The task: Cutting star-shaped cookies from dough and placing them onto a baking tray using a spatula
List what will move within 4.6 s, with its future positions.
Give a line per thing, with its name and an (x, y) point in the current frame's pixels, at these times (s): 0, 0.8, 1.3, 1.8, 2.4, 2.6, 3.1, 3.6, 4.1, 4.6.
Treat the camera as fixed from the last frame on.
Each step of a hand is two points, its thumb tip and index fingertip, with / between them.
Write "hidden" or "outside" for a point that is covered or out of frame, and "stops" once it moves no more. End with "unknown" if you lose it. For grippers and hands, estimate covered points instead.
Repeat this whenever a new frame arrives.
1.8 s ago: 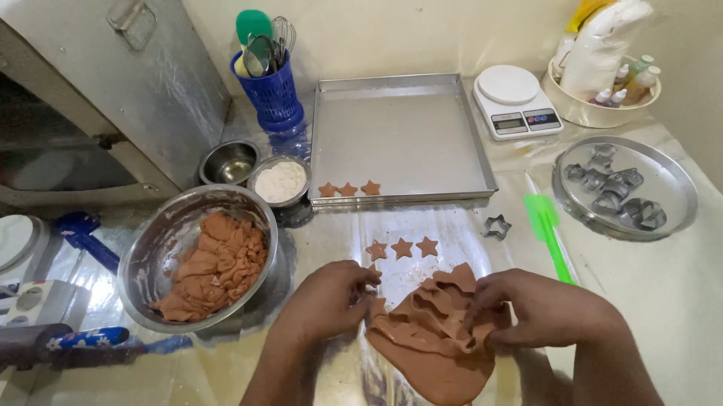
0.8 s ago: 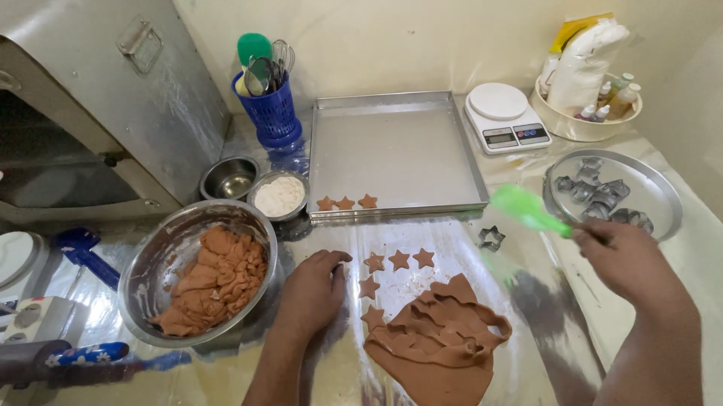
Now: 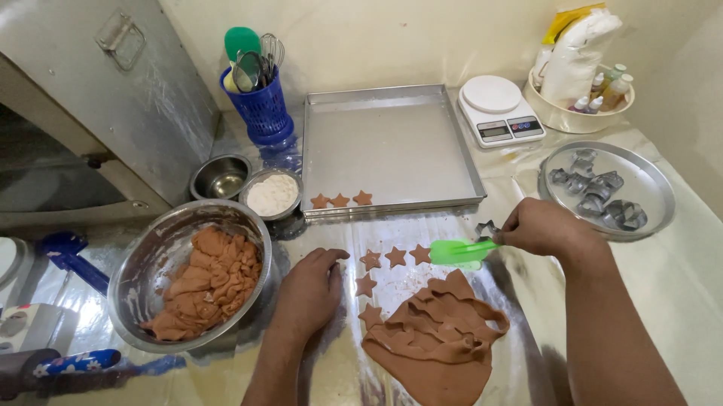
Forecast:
green silicone spatula: (469, 250) (465, 231) (421, 191) (435, 181) (457, 205) (458, 203) (461, 199) (472, 196) (465, 251) (452, 209)
star-shaped dough cookie: (420, 254) (429, 231) (360, 189) (348, 189) (350, 189) (350, 189) (370, 192) (391, 196) stops
left hand: (334, 270)/(347, 256) (331, 268)/(345, 253) (327, 265)/(341, 251) (345, 227)/(351, 216) (344, 197)/(346, 184) (344, 195)/(348, 184) (372, 184)/(373, 180) (388, 167)/(381, 175) (384, 261)/(381, 247) (379, 267)/(375, 249)
right hand: (498, 240)/(529, 240) (492, 229)/(492, 241) (445, 182)/(450, 185) (465, 183)/(466, 178) (487, 212)/(486, 212) (491, 211)/(489, 211) (495, 211)/(491, 209) (504, 207)/(502, 205) (489, 242)/(495, 245) (485, 214)/(485, 209)

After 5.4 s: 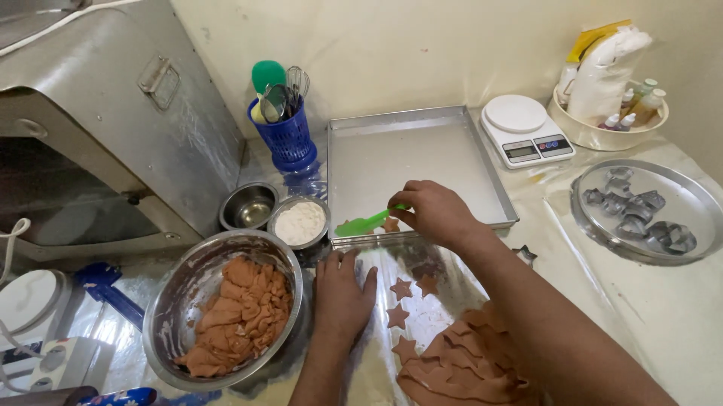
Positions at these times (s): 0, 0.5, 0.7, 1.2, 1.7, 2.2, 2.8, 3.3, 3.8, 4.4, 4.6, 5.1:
green silicone spatula: (371, 222) (372, 212) (376, 214) (370, 221) (384, 212) (389, 214) (412, 216) (419, 201) (451, 211) (416, 200) (423, 192) (449, 210)
right hand: (393, 212)/(391, 208) (395, 203)/(394, 198) (396, 205)/(396, 200) (394, 211)/(392, 209) (411, 199)/(408, 196) (414, 200)/(411, 199) (439, 203)/(437, 201) (444, 194)/(448, 190) (477, 204)/(477, 197) (437, 199)/(440, 196) (447, 192)/(449, 185) (475, 204)/(475, 197)

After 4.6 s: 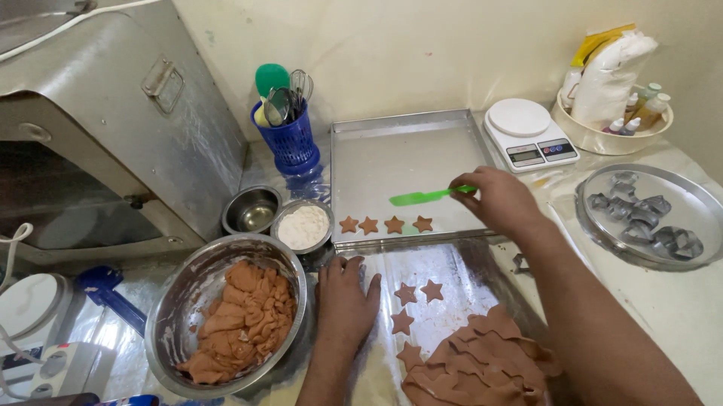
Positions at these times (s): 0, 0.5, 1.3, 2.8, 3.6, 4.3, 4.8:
green silicone spatula: (427, 196) (454, 214) (467, 220) (435, 215) (452, 204) (498, 277) (471, 285)
left hand: (376, 277)/(360, 261) (376, 277)/(360, 261) (377, 278)/(362, 259) (375, 276)/(360, 257) (376, 276)/(362, 258) (427, 307)/(425, 284) (431, 302)/(425, 293)
right hand: (452, 196)/(453, 190) (479, 208)/(480, 201) (494, 212)/(507, 218) (460, 205)/(463, 206) (480, 195)/(482, 198) (526, 260)/(527, 265) (501, 274)/(500, 277)

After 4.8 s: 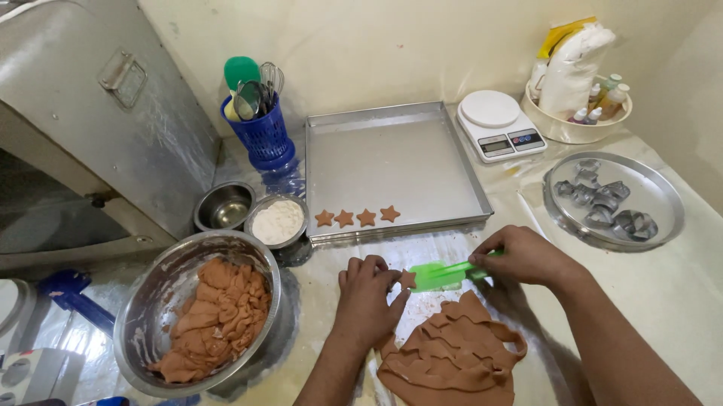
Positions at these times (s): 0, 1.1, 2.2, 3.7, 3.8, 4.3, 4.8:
green silicone spatula: (445, 272) (446, 195) (452, 196) (425, 275) (421, 275) (433, 236) (463, 204)
star-shaped dough cookie: (407, 279) (415, 204) (415, 199) (411, 211) stops
star-shaped dough cookie: (383, 284) (383, 284) (383, 284) (383, 284) (381, 285) (396, 242) (430, 210)
left hand: (407, 291)/(402, 282) (380, 269)/(371, 242) (417, 202)/(412, 188) (375, 292)/(368, 277) (373, 290)/(370, 279) (373, 257)/(376, 237) (415, 212)/(434, 213)
right hand: (472, 260)/(472, 263) (461, 185)/(470, 185) (474, 192)/(476, 187) (448, 260)/(453, 261) (446, 262)/(448, 264) (461, 234)/(461, 232) (487, 194)/(492, 194)

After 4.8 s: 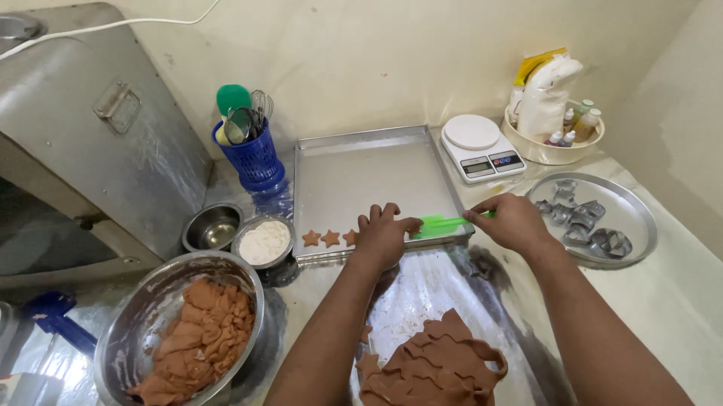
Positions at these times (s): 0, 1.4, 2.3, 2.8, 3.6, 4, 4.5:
green silicone spatula: (445, 223) (461, 218) (414, 317) (407, 322) (429, 268) (499, 222) (512, 218)
star-shaped dough cookie: (365, 334) (365, 334) (365, 334) (361, 331) (384, 266) (432, 216) (437, 223)
left hand: (399, 231)/(418, 232) (409, 229)/(407, 228) (353, 353)/(355, 327) (367, 335)/(355, 330) (398, 277)/(390, 263) (439, 212)/(434, 214) (429, 226)/(425, 216)
right hand: (468, 214)/(473, 213) (481, 213)/(484, 213) (434, 299)/(440, 297) (425, 308)/(432, 309) (456, 265)/(457, 260) (522, 223)/(532, 220) (542, 222)/(549, 220)

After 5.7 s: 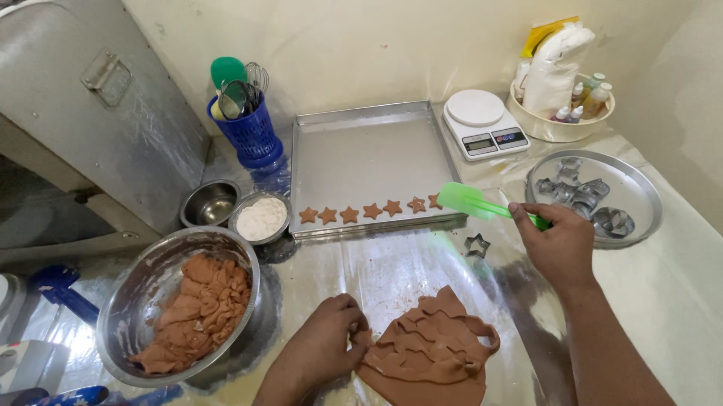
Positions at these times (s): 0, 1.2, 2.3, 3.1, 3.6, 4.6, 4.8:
green silicone spatula: (483, 205) (511, 183) (497, 189) stops
star-shaped dough cookie: (361, 336) (447, 194) (450, 202) stops
left hand: (362, 338)/(363, 339) (452, 192)/(451, 189) (419, 204)/(413, 200) (422, 201)/(423, 198) (412, 201)/(414, 196) (434, 200)/(434, 189) (438, 202)/(435, 193)
right hand: (513, 208)/(519, 207) (539, 192)/(547, 194) (526, 197)/(532, 198) stops

